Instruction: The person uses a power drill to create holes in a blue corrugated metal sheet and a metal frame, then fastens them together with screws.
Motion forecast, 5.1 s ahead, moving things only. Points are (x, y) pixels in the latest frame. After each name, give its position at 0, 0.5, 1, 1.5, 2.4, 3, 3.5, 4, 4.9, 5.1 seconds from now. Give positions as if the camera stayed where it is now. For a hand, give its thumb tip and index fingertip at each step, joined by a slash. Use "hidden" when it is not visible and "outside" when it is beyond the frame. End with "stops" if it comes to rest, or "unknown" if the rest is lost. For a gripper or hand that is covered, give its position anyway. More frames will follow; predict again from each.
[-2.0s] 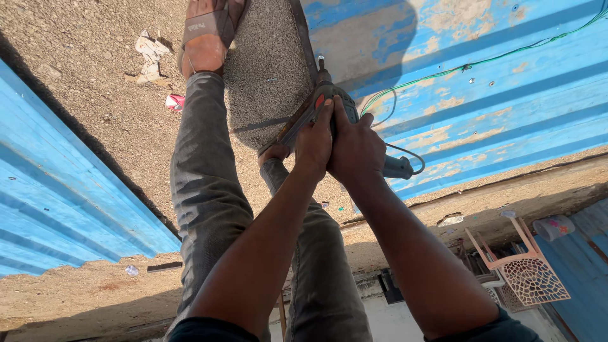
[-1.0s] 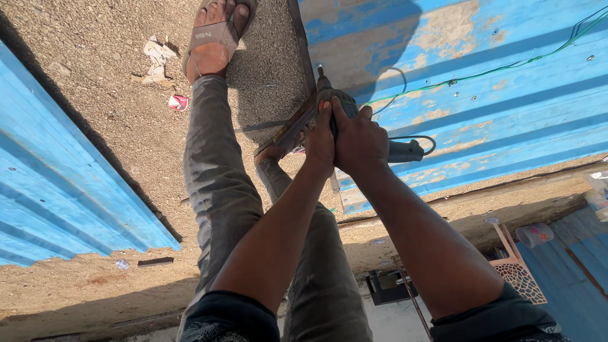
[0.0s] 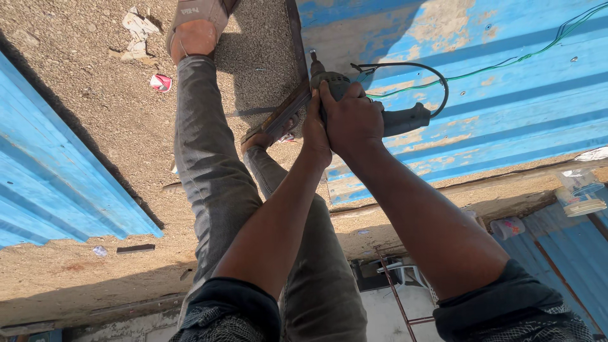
grey corded power drill: (337, 93) (338, 94) (337, 93) (338, 93) (334, 69) (325, 88) (325, 88) (322, 118) (267, 135) (261, 134)
handful of metal screws: hidden hidden hidden hidden hidden (264, 67) (259, 16) (242, 31) (207, 17) (181, 17)
left hand: (315, 93)/(334, 89) (315, 92)/(334, 92) (314, 94)/(333, 91) (315, 92)/(334, 92) (307, 75)/(330, 77) (267, 66)/(279, 58) (277, 35)/(280, 12) (259, 10)/outside outside outside/(187, 1)
right hand: (334, 115)/(329, 81) (330, 115)/(327, 83) (329, 122)/(327, 85) (330, 118)/(328, 83) (324, 101)/(321, 66) (319, 118)/(330, 61) (321, 121)/(336, 65) (312, 155)/(340, 101) (254, 188)/(294, 120) (244, 190)/(283, 115)

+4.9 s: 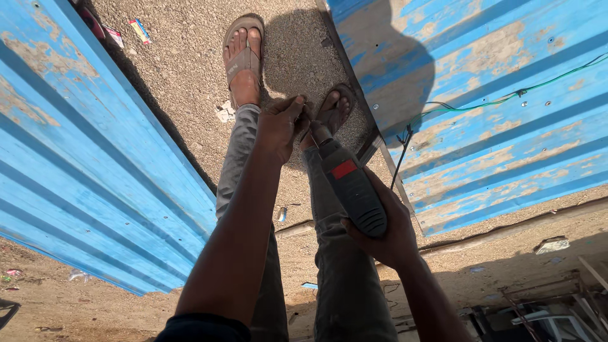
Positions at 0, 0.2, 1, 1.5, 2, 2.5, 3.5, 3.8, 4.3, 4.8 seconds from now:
grey corded power drill: (351, 185) (347, 185) (348, 180) (375, 111) (367, 76) (364, 68) (380, 66) (378, 66) stops
handful of metal screws: (302, 116) (288, 120) (298, 129) hidden hidden hidden hidden hidden hidden hidden
left hand: (300, 100)/(305, 99) (286, 109)/(290, 110) (294, 111)/(301, 118) (309, 141)/(318, 144) (336, 103)/(336, 120) (377, 61)/(385, 79) (362, 52)/(383, 61) (363, 49)/(380, 52) (362, 52)/(376, 56) (360, 54)/(378, 58)
right hand: (347, 223)/(369, 172) (341, 225)/(360, 170) (344, 220)/(362, 162) (366, 142)/(391, 101) (362, 104)/(380, 66) (366, 95)/(380, 51) (377, 87)/(374, 46) (378, 85)/(374, 44) (375, 88)/(372, 45) (376, 94)/(372, 50)

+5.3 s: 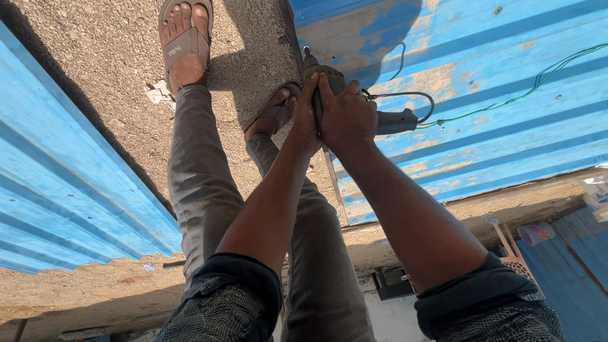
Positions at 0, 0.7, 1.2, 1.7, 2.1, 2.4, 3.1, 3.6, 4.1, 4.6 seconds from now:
grey corded power drill: (329, 87) (322, 89) (328, 87) (314, 100) (310, 155) (276, 174) (322, 200) (308, 203) (298, 146) (308, 49)
handful of metal screws: hidden hidden hidden (232, 97) (216, 67) (223, 66) (249, 95) hidden hidden hidden
left hand: (313, 77)/(334, 82) (308, 77)/(332, 80) (323, 74)/(334, 101) (237, 93)/(244, 92) (225, 64)/(230, 59) (225, 58)/(230, 49) (246, 60)/(255, 83) (238, 74)/(258, 96) (257, 47)/(280, 63) (323, 56)/(305, 43)
right hand: (326, 113)/(327, 76) (326, 107)/(320, 73) (326, 125)/(332, 72) (306, 128)/(329, 85) (293, 191)/(332, 139) (261, 216)/(300, 158) (309, 237)/(331, 185) (297, 240)/(330, 184) (284, 180)/(316, 130) (300, 81)/(328, 41)

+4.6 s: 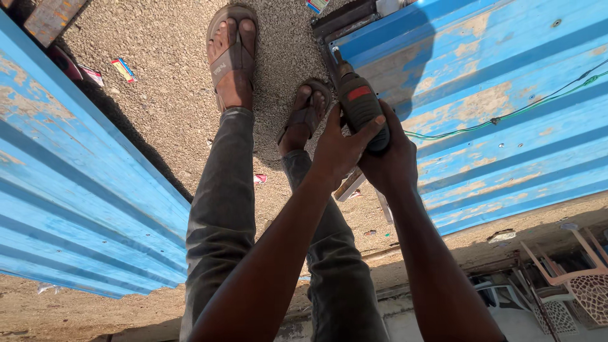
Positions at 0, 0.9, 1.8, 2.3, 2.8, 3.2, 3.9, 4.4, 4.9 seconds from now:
grey corded power drill: (362, 109) (350, 97) (351, 85) (355, 88) (358, 85) (354, 83) (360, 87) (356, 93) (353, 82)
left hand: (380, 119)/(356, 101) (370, 103)/(354, 89) (330, 88)/(364, 86) (328, 85)/(367, 78) (331, 80)/(366, 79) (321, 79)/(362, 77) (332, 70)/(362, 70) (346, 67)/(370, 80) (344, 50)/(364, 60)
right hand: (356, 140)/(381, 99) (347, 136)/(371, 75) (344, 100)/(344, 66) (353, 106)/(345, 71) (357, 105)/(348, 72) (349, 101)/(340, 72) (352, 98)/(340, 66) (354, 129)/(351, 70) (358, 114)/(344, 55)

